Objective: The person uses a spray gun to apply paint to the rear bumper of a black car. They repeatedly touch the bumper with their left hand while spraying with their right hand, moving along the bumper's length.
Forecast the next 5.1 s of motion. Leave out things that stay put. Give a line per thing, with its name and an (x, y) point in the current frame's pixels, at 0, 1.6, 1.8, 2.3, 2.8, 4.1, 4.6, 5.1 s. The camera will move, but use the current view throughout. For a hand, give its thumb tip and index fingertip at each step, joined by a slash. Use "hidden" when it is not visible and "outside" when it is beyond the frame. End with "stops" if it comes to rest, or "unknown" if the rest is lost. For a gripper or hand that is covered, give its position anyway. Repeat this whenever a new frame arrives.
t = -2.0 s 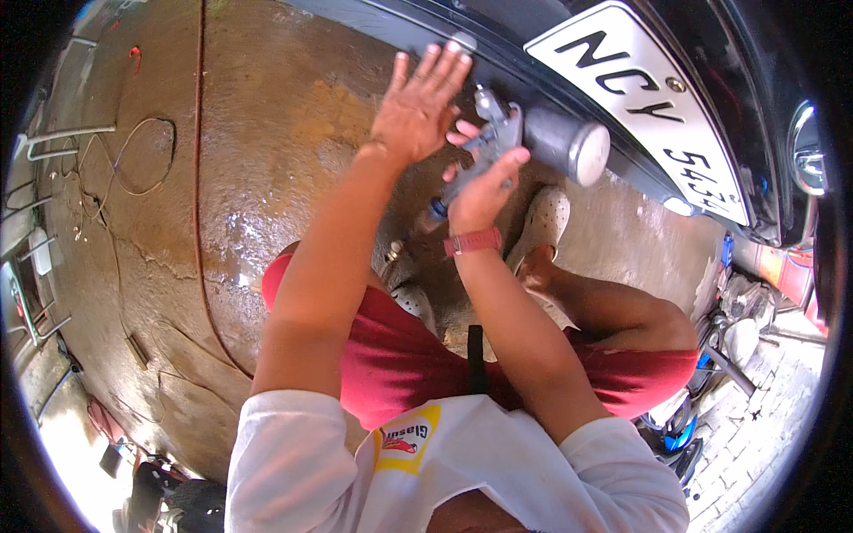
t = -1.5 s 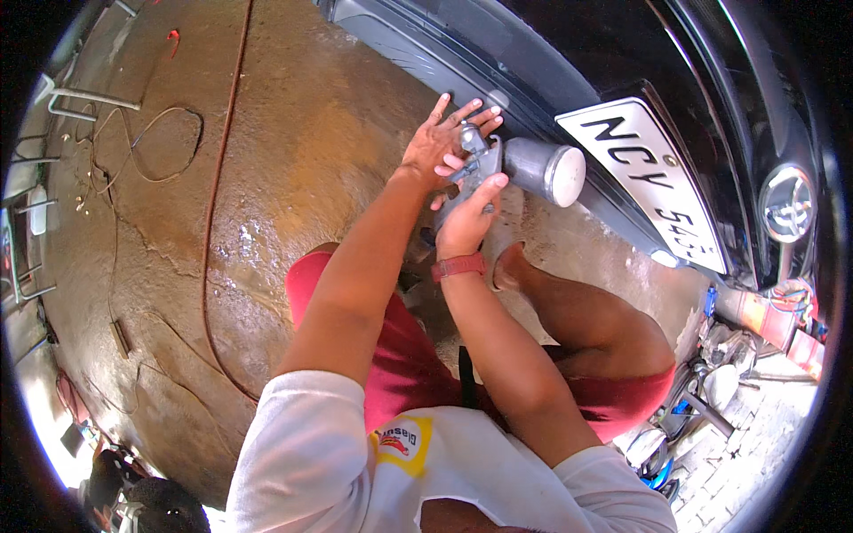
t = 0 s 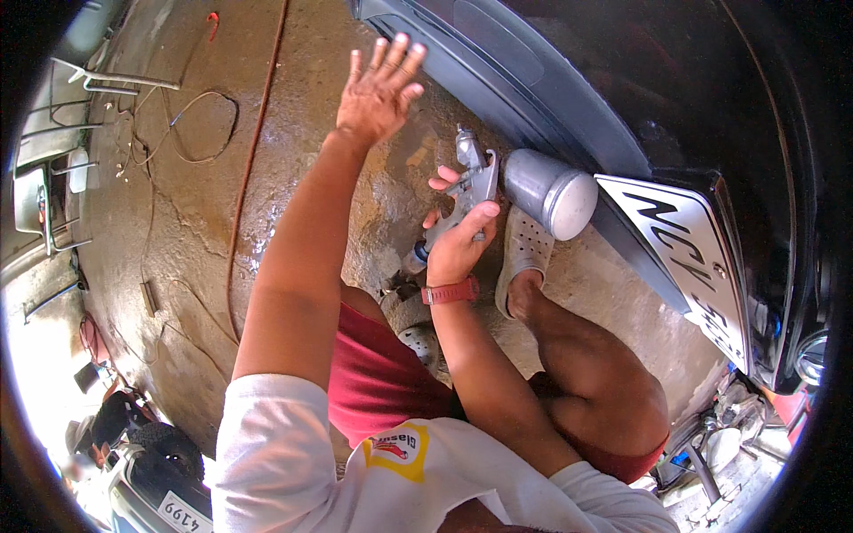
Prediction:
silver spray gun with paint cup: (488, 184) (475, 188) (476, 185) (474, 181) (479, 181) (481, 183) (483, 191) (511, 205)
left hand: (417, 82)/(411, 40) (387, 26)/(368, 45) (357, 6)/(354, 33) (429, 63)/(445, 77) (353, 7)/(372, 29) (370, 20)/(399, 29) (405, 45)/(425, 59) (462, 171)/(442, 126)
right hand: (502, 203)/(472, 162) (490, 207)/(458, 170) (491, 204)/(464, 163) (486, 204)/(474, 155) (494, 202)/(460, 163) (495, 204)/(465, 162) (492, 213)/(490, 162) (523, 233)/(502, 179)

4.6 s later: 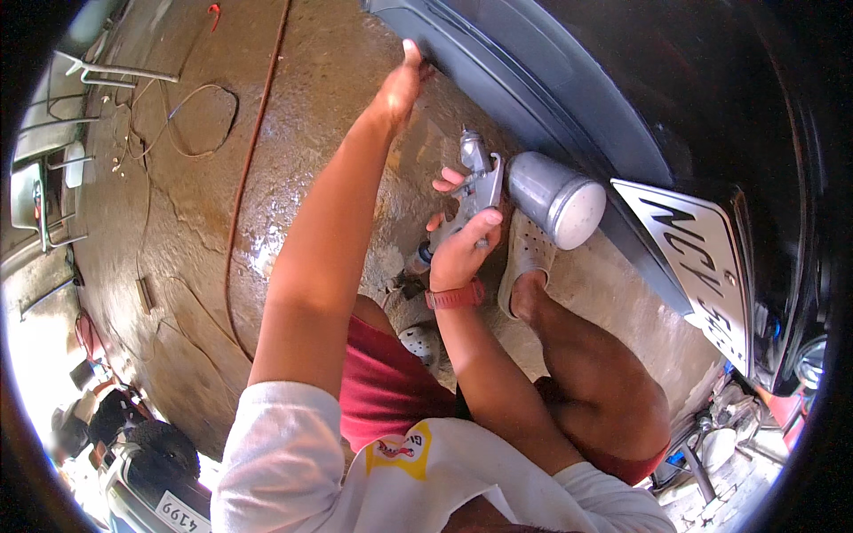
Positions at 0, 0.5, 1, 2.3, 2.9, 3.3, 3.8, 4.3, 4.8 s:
silver spray gun with paint cup: (490, 189) (518, 205) (588, 276) (650, 303) (628, 284) (637, 300) (658, 332) (657, 335) (663, 353)
left hand: (412, 40)/(430, 55) (469, 169)/(448, 123) (546, 216)/(561, 162) (533, 249)/(550, 197) (537, 254)/(555, 202) (542, 254)/(560, 201) (561, 237)/(575, 178) (627, 267)/(627, 198) (642, 279)/(649, 231)
right hand: (501, 212)/(496, 160) (532, 233)/(509, 178) (603, 298)/(580, 254) (671, 322)/(649, 280) (648, 300)/(620, 259) (654, 317)/(633, 275) (673, 349)/(664, 309) (664, 352)/(654, 314) (668, 375)/(664, 333)

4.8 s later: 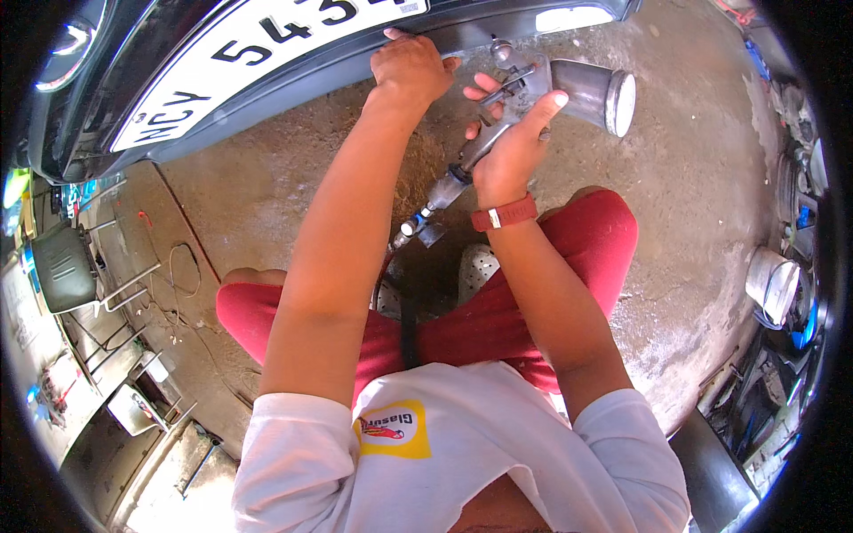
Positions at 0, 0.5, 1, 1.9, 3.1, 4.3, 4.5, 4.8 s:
silver spray gun with paint cup: (532, 85) (463, 89) (414, 105) (441, 102) (527, 75) (378, 97) (373, 99) (356, 110)
left hand: (452, 64)/(401, 33) (413, 87)/(393, 32) (313, 134)/(280, 91) (350, 136)/(311, 92) (389, 107)/(344, 61) (323, 122)/(267, 91) (353, 118)/(326, 61) (328, 108)/(315, 58)
right hand: (567, 97)/(513, 69) (498, 91)/(436, 88) (434, 97)/(389, 105) (468, 98)/(418, 100) (551, 80)/(504, 62) (397, 92)/(361, 93) (392, 93)/(359, 90) (372, 103)/(345, 99)

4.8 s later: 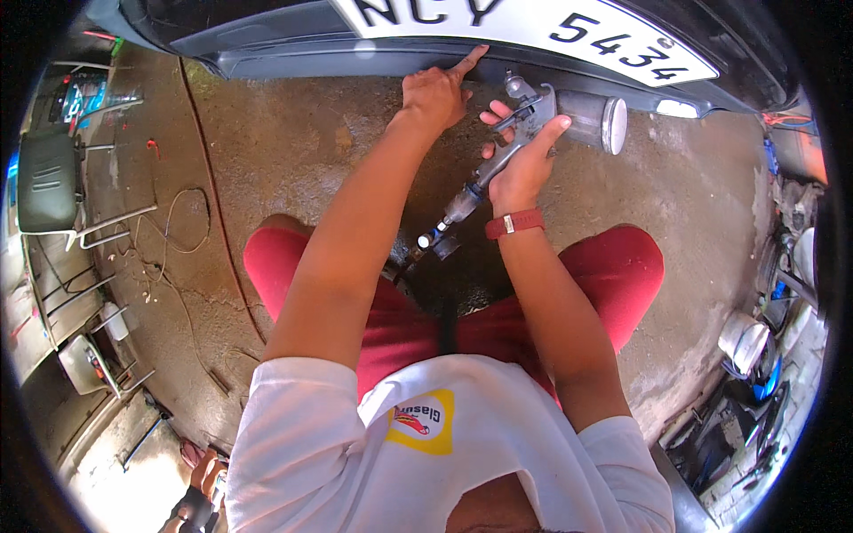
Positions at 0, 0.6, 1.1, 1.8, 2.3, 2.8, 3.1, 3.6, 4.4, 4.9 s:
silver spray gun with paint cup: (538, 115) (444, 92) (428, 98) (360, 92) (315, 82) (327, 96) (325, 112) (337, 124) (341, 126) (294, 111)
left hand: (469, 95)/(481, 44) (387, 85)/(391, 34) (314, 77)/(275, 46) (330, 80)/(311, 39) (282, 89)/(248, 72) (317, 83)/(301, 41) (286, 85)/(285, 40) (256, 84)/(244, 45) (254, 92)/(252, 104) (265, 84)/(272, 95)
right hand: (569, 119)/(519, 98) (467, 91)/(432, 87) (446, 100)/(416, 94) (360, 93)/(359, 86) (311, 83)/(315, 76) (327, 99)/(327, 89) (326, 118)/(333, 95) (339, 129)/(344, 104) (345, 134)/(348, 106) (292, 119)/(300, 101)

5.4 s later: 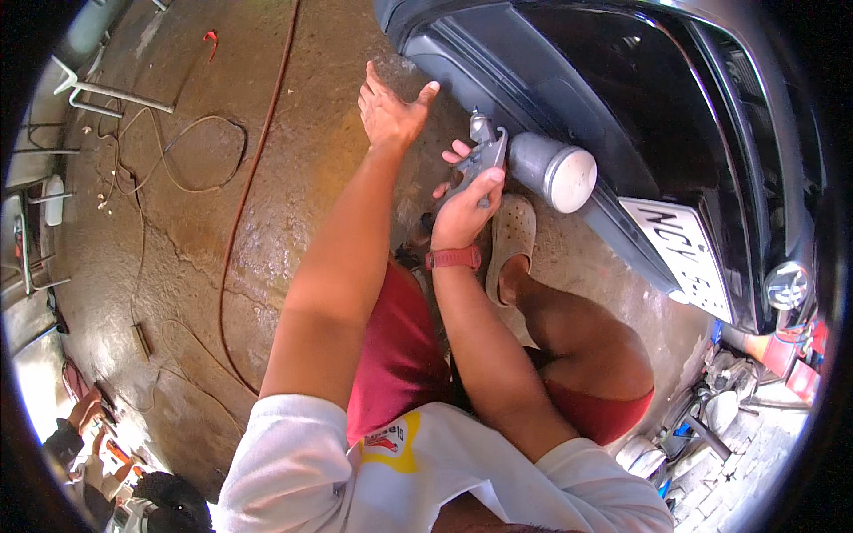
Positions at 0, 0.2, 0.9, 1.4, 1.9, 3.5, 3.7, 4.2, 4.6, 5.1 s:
left hand: (438, 87)/(368, 64) (483, 92)/(381, 52) (428, 42)/(323, 25) (407, 52)/(323, 52) (395, 40)/(332, 62) (403, 52)/(337, 65) (381, 57)/(322, 78) (399, 42)/(340, 53) (437, 43)/(354, 45) (488, 92)/(385, 70)
right hand: (500, 166)/(500, 138) (500, 170)/(497, 140) (495, 171)/(483, 141) (499, 173)/(488, 143) (501, 174)/(489, 144) (495, 175)/(481, 146) (494, 173)/(481, 145) (492, 175)/(477, 146) (499, 179)/(485, 146) (508, 181)/(499, 149)

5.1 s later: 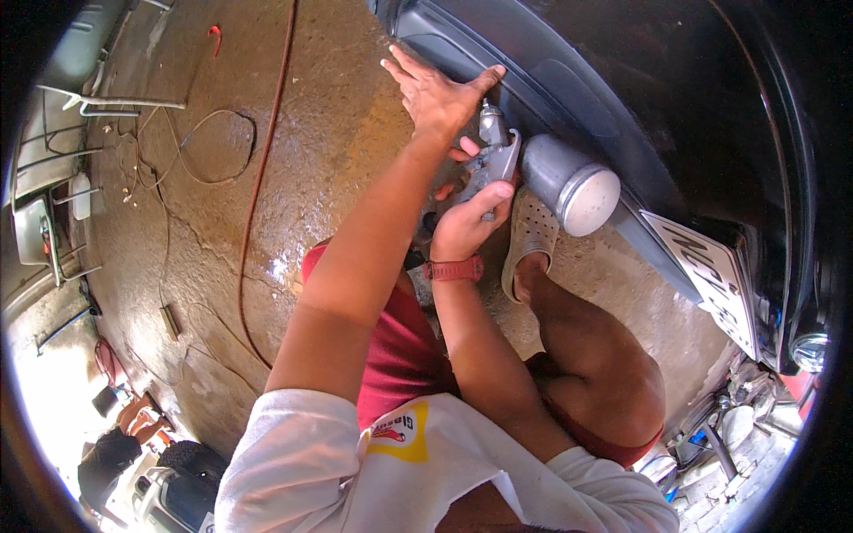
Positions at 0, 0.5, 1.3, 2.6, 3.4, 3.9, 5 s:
silver spray gun with paint cup: (508, 163) (500, 157) (491, 155) (589, 269) (639, 286) (647, 315) (653, 306)
left hand: (500, 73)/(385, 54) (451, 38)/(341, 36) (419, 18)/(343, 41) (553, 176)/(558, 137) (580, 229)/(601, 193) (598, 250)/(623, 223) (578, 237)/(585, 210)
right hand: (511, 184)/(510, 139) (509, 180)/(505, 134) (498, 179)/(494, 134) (599, 297)/(597, 237) (656, 307)/(630, 261) (659, 333)/(638, 293) (668, 322)/(646, 285)

